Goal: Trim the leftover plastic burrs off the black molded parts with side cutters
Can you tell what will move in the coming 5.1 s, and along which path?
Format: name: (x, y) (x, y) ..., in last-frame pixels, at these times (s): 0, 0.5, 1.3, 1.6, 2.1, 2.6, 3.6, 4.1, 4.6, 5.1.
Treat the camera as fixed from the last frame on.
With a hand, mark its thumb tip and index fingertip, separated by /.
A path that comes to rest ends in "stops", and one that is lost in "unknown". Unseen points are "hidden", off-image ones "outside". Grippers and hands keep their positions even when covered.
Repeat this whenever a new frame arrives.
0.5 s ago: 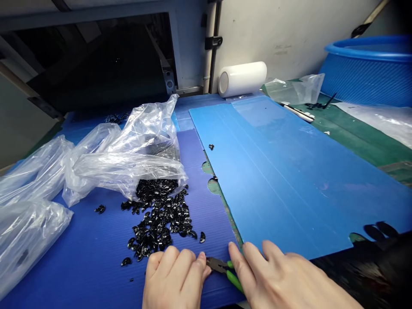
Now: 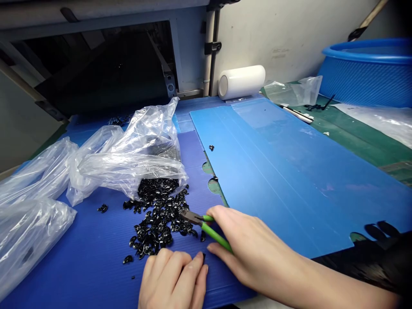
green-handled side cutters: (209, 227) (207, 221) (240, 261) (236, 257) (234, 254) (226, 257) (200, 217) (208, 207) (261, 184) (243, 234)
right hand: (219, 238)/(212, 232) (223, 234)/(210, 230) (271, 270)/(242, 251) (269, 267)/(233, 240) (257, 261)/(225, 234) (241, 250)/(232, 245) (210, 227)/(203, 223) (216, 225)/(210, 220) (256, 199)/(256, 195) (254, 247)/(241, 239)

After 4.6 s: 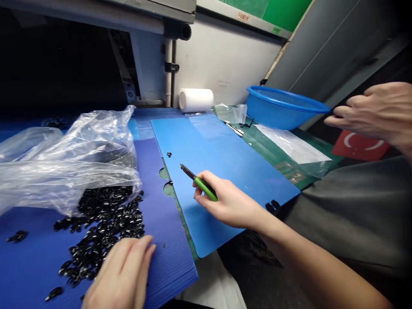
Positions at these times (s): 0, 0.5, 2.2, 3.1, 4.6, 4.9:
green-handled side cutters: (200, 182) (186, 227) (170, 265) (160, 266) (138, 226) (130, 235)
small black molded part: hidden (139, 258) (141, 267) (142, 265) hidden hidden
left hand: (150, 260)/(151, 239) (128, 268)/(134, 265) (135, 278)/(140, 273) (133, 275)/(137, 284) (116, 279)/(112, 274) (123, 277)/(125, 270)
right hand: (196, 196)/(195, 192) (193, 235)/(183, 231) (192, 265)/(169, 253) (173, 254)/(167, 252) (127, 257)/(129, 236) (109, 276)/(120, 247)

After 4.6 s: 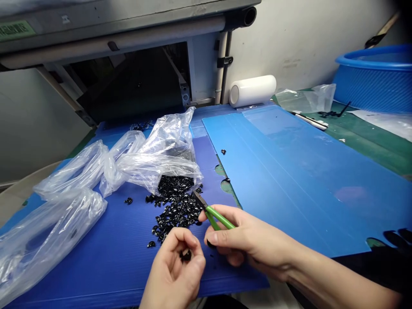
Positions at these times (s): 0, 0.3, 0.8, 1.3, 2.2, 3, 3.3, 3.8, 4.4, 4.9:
green-handled side cutters: (211, 214) (205, 220) (205, 224) (229, 241) (232, 249) (225, 255) (222, 253) (220, 252) (213, 253) (226, 258)
small black molded part: hidden hidden (197, 251) (193, 238) (192, 238) (197, 247) (198, 247) (198, 247) (197, 247) (201, 248)
left hand: (204, 252)/(195, 247) (201, 253)/(201, 248) (186, 254)/(189, 265) (187, 243)/(193, 236) (183, 242)/(190, 231) (186, 253)/(194, 245) (189, 251)/(194, 247) (189, 249)/(194, 255) (189, 248)/(192, 259) (192, 250)/(196, 257)
right hand: (208, 237)/(203, 221) (197, 247)/(195, 228) (212, 235)/(199, 225) (241, 248)/(227, 239) (254, 257)/(225, 237) (244, 263)/(224, 245) (240, 260)/(221, 243) (223, 250)/(214, 236) (237, 256)/(224, 254) (253, 276)/(223, 255)

